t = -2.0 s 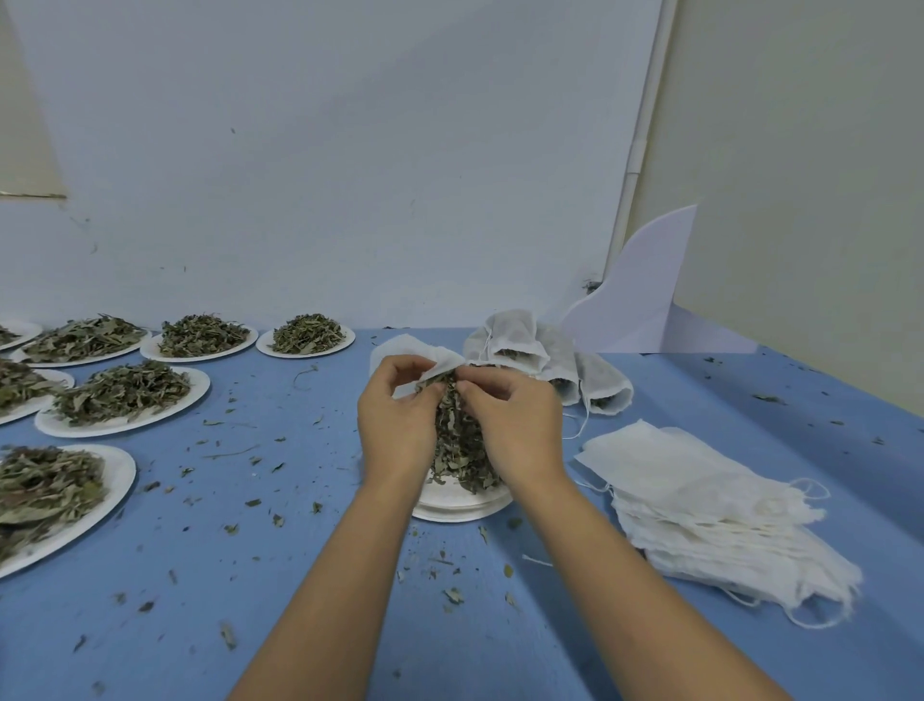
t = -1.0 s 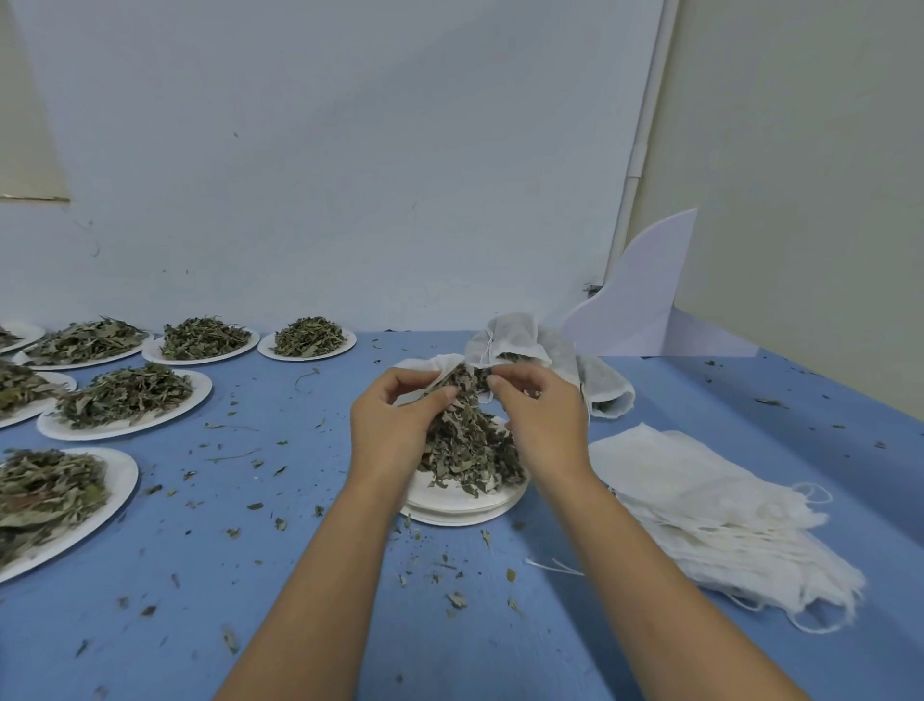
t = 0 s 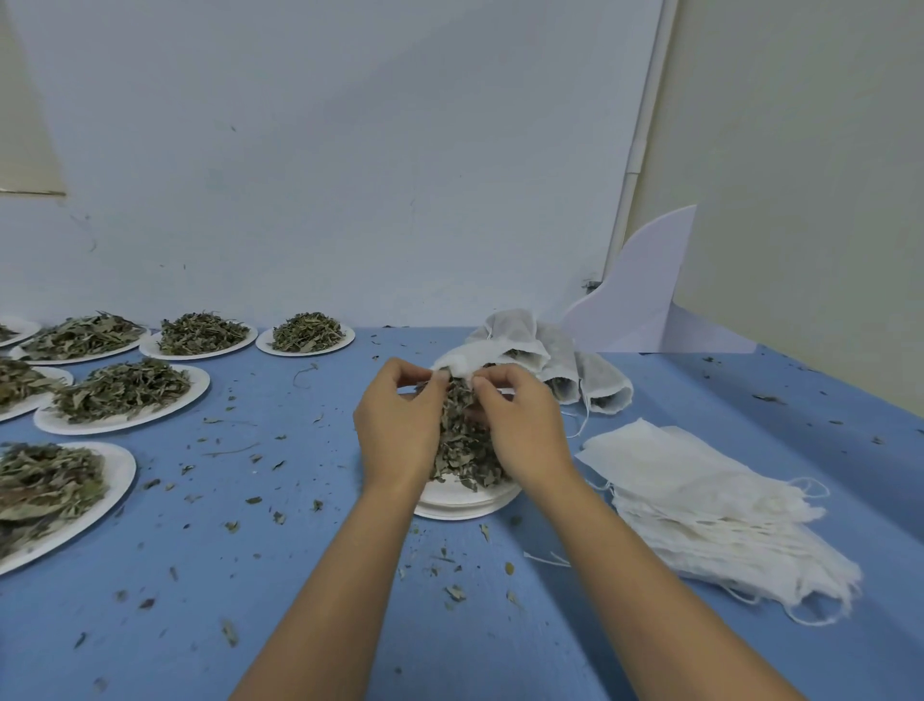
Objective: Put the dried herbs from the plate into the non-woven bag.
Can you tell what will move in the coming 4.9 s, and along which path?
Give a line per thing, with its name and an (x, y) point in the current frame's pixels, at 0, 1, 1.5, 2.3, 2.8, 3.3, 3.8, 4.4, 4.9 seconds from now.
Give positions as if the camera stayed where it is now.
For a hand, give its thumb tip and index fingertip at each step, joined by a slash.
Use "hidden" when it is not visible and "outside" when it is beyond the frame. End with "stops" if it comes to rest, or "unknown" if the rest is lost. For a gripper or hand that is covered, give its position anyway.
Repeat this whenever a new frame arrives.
white non-woven drawstring bag: (465, 358) (437, 364) (463, 358) (458, 365) (449, 366) (458, 369) (492, 368) (451, 379) (457, 374)
left hand: (438, 366)/(435, 377) (400, 404)/(398, 394) (466, 386)/(443, 382) (442, 389)/(438, 375) (420, 393)/(418, 388) (428, 367)/(434, 366) (474, 385)/(493, 379) (411, 400)/(427, 387) (434, 371)/(428, 357)
right hand: (474, 374)/(466, 377) (446, 391)/(441, 400) (484, 381)/(474, 385) (488, 369)/(478, 375) (462, 398)/(452, 405) (487, 368)/(483, 364) (483, 386)/(482, 379) (463, 393)/(452, 374) (480, 377)/(462, 366)

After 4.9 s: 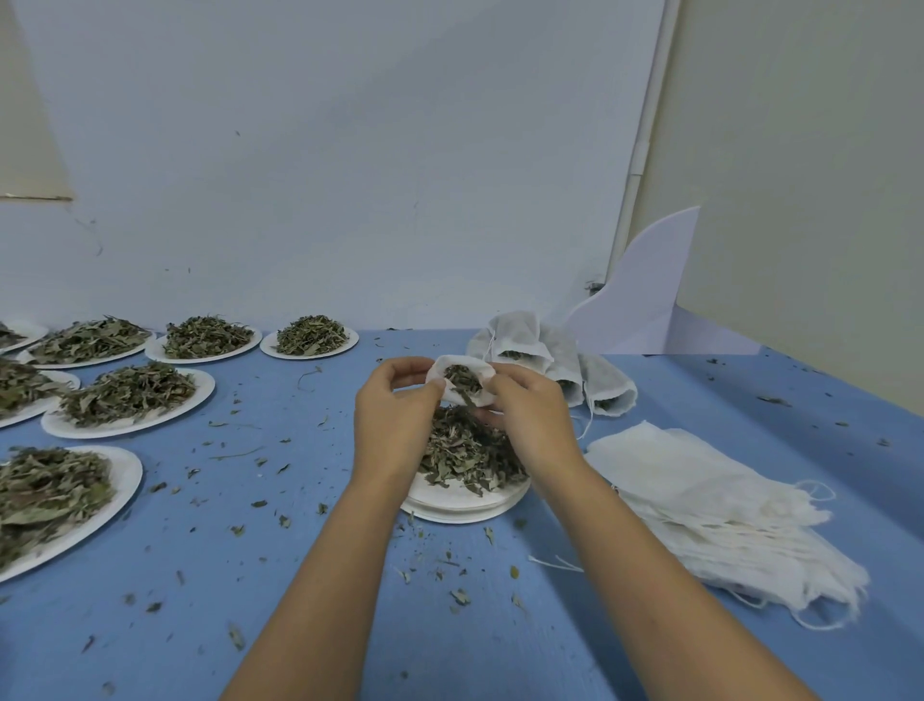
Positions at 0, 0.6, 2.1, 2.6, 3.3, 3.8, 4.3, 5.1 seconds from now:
white non-woven drawstring bag: (461, 377) (452, 377) (387, 336) (383, 352) (392, 373) (420, 380) (392, 387) (370, 390)
bunch of dried herbs: (468, 451) (468, 451) (422, 450) (441, 449) (444, 437) (456, 422) (461, 442) (472, 448)
left hand: (438, 374)/(432, 361) (427, 369)/(424, 356) (360, 328)/(352, 324) (357, 344)/(351, 339) (367, 363)/(362, 362) (407, 368)/(407, 368) (446, 399)/(451, 396) (461, 400)/(438, 391)
right hand: (484, 380)/(466, 369) (461, 386)/(462, 381) (393, 463)/(399, 403) (412, 436)/(405, 398) (450, 399)/(440, 387) (449, 374)/(447, 359) (459, 398)/(448, 392) (462, 391)/(438, 390)

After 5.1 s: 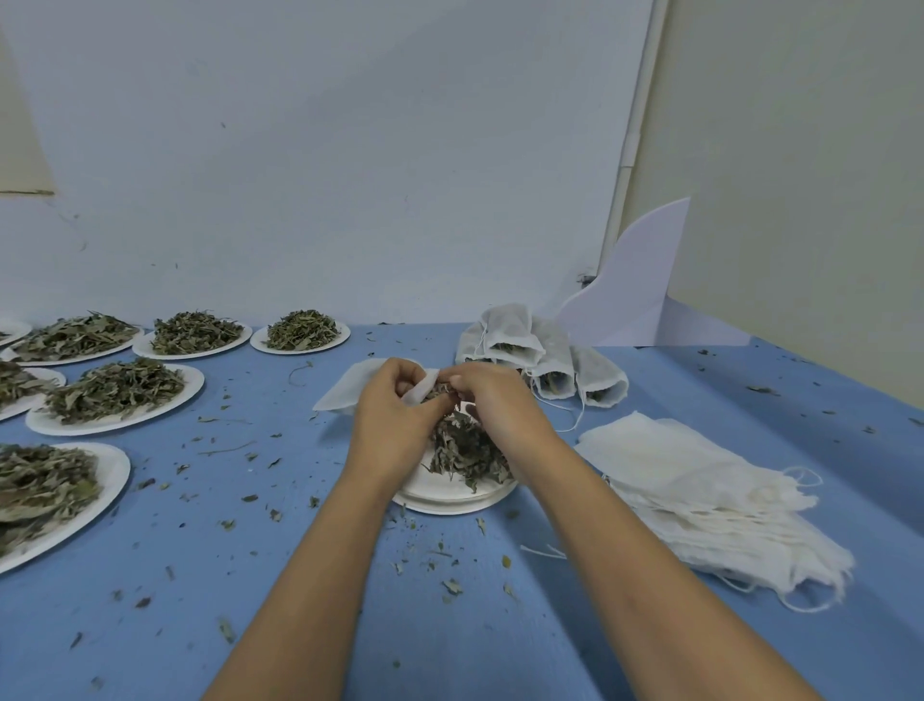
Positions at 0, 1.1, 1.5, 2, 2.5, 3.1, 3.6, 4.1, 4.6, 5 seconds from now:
white non-woven drawstring bag: (361, 383) (421, 369) (433, 365) (439, 375) (431, 381) (437, 384) (395, 354) (375, 378) (363, 377) (332, 346)
bunch of dried herbs: (462, 438) (464, 433) (463, 432) (467, 438) (466, 447) (466, 447) (466, 447) (460, 447) (435, 432) (431, 429)
left hand: (452, 391)/(429, 383) (434, 384)/(410, 379) (424, 369)/(420, 381) (468, 390)/(432, 387) (401, 376)/(401, 381) (429, 376)/(424, 375) (378, 347)/(372, 346) (360, 364)/(356, 369) (347, 365)/(345, 374) (311, 339)/(305, 344)
right hand: (453, 383)/(429, 382) (460, 370)/(453, 372) (462, 372)/(458, 376) (463, 379)/(457, 380) (456, 379)/(451, 379) (438, 366)/(439, 369) (464, 388)/(494, 392) (455, 398)/(487, 430) (395, 461)/(430, 362) (404, 441)/(409, 414)

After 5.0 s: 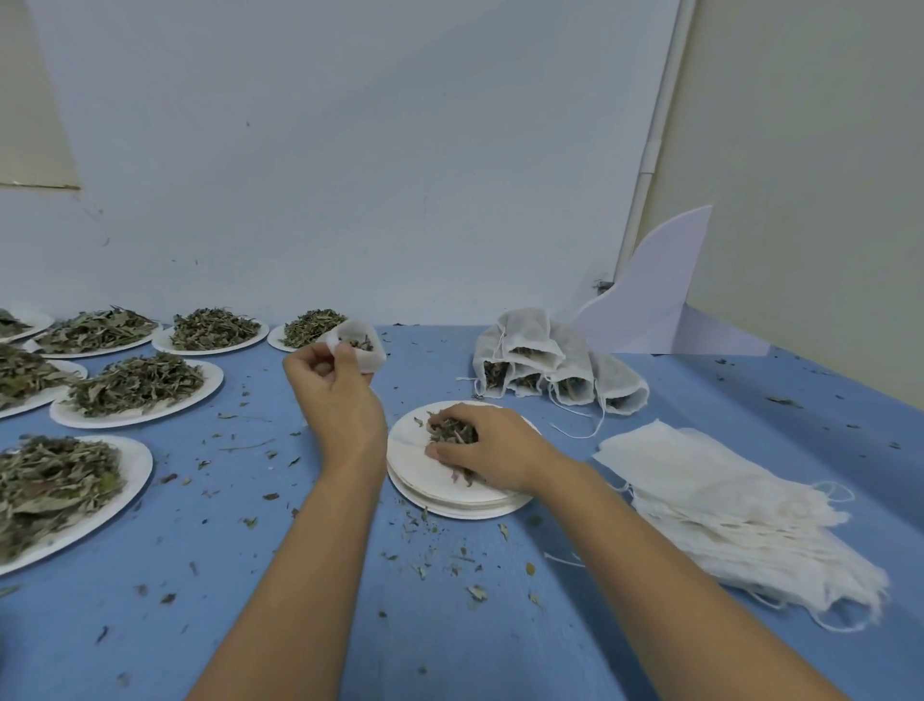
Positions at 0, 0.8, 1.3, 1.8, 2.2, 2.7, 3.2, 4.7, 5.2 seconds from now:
white non-woven drawstring bag: (357, 345) (356, 339) (341, 310) (399, 378) (381, 372) (377, 374) (378, 371) (380, 371) (401, 376)
bunch of dried herbs: (453, 432) (459, 438) (466, 456) (469, 441) (440, 423) (457, 428) (485, 445) (448, 425) (448, 436)
left hand: (336, 339)/(331, 343) (336, 331)/(327, 332) (318, 295)/(313, 296) (376, 363)/(374, 366) (354, 356)/(351, 359) (348, 358)/(343, 359) (350, 358)/(350, 361) (355, 359)/(348, 361) (381, 364)/(376, 364)
right hand: (425, 444)/(429, 416) (418, 415)/(415, 379) (437, 401)/(432, 395) (443, 474)/(442, 395) (410, 433)/(424, 375) (440, 434)/(438, 430) (538, 379)/(524, 400) (421, 424)/(430, 374) (470, 434)/(455, 430)

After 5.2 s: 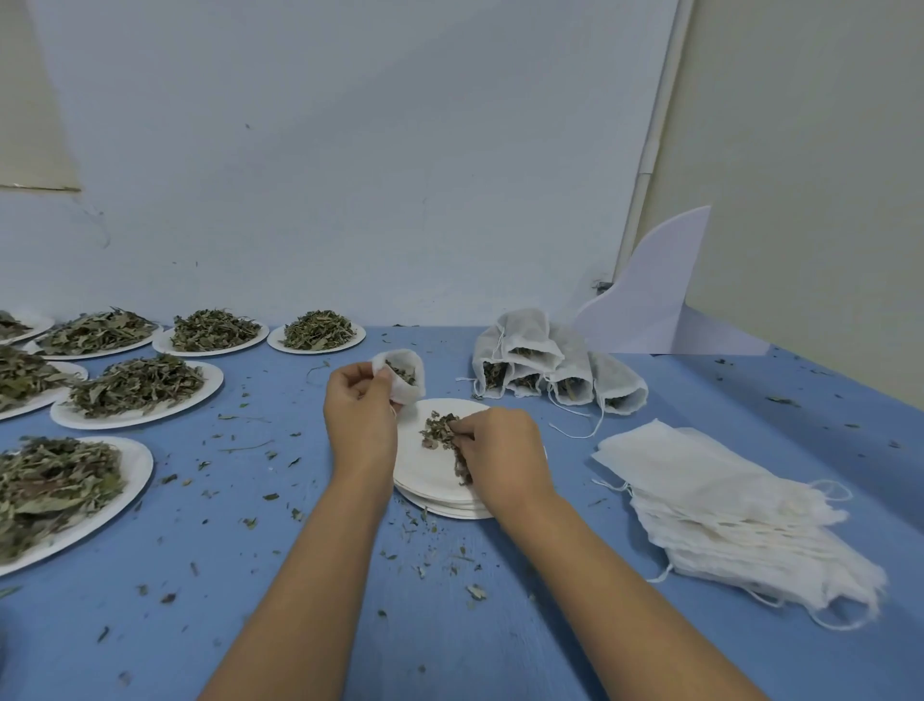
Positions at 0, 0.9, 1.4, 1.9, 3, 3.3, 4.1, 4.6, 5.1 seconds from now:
white non-woven drawstring bag: (400, 376) (410, 380) (403, 373) (404, 382) (444, 373) (452, 375) (446, 377) (463, 385) (440, 365)
bunch of dried herbs: (448, 437) (481, 435) (476, 438) (461, 429) (459, 422) (466, 413) (466, 448) stops
left hand: (381, 365)/(375, 365) (455, 401)/(465, 392) (473, 419)/(466, 399) (458, 400)/(436, 396) (420, 374)/(423, 368) (456, 375)/(438, 377) (436, 388)/(431, 383) (443, 388)/(448, 376) (427, 367)/(411, 380)
right hand: (469, 434)/(454, 430) (469, 393)/(467, 382) (461, 396)/(446, 391) (477, 369)/(459, 361) (478, 381)/(466, 383) (489, 388)/(474, 384) (479, 386)/(468, 385) (490, 387)/(477, 392) (466, 376)/(460, 373)

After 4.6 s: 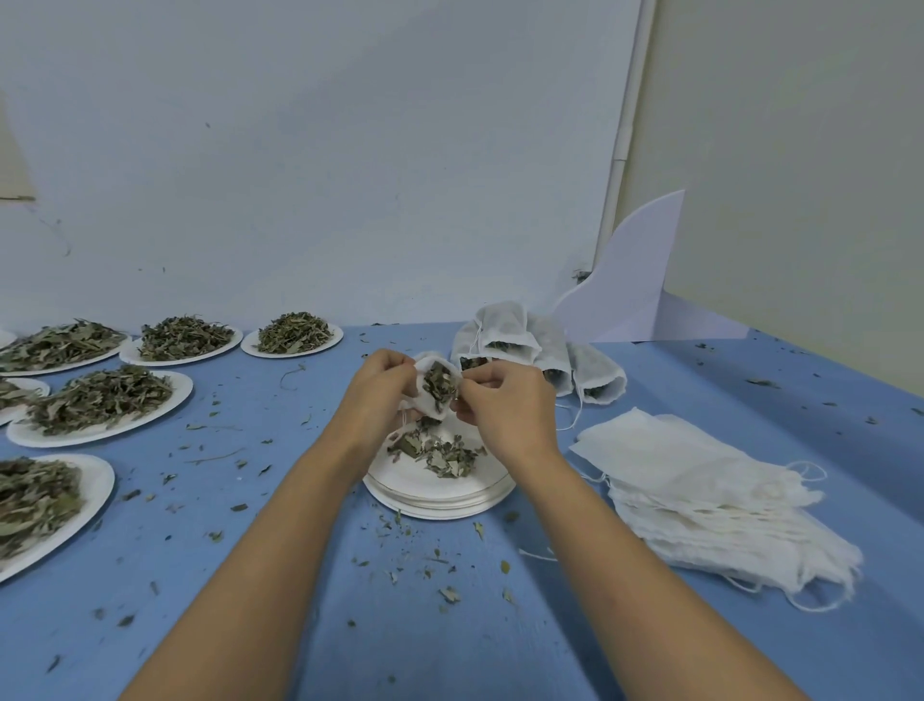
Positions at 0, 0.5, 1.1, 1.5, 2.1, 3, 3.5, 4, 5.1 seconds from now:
white non-woven drawstring bag: (435, 383) (409, 364) (382, 368) (384, 373) (383, 378) (389, 382) (375, 372) (382, 378) (365, 373)
bunch of dried herbs: (437, 449) (437, 449) (419, 430) (458, 452) (436, 441) (444, 419) (440, 412) (447, 414) (364, 374)
left hand: (415, 387)/(418, 375) (398, 366)/(379, 380) (385, 360)/(360, 364) (378, 368)/(359, 368) (378, 375)/(360, 374) (365, 384)/(366, 383) (412, 396)/(411, 392) (452, 415)/(427, 404) (355, 381)/(343, 391)
right hand: (463, 384)/(450, 389) (436, 373)/(430, 371) (397, 437)/(387, 426) (437, 429)/(422, 392) (444, 443)/(421, 416) (441, 415)/(438, 406) (427, 394)/(421, 384) (437, 402)/(425, 409) (448, 409)/(436, 417)

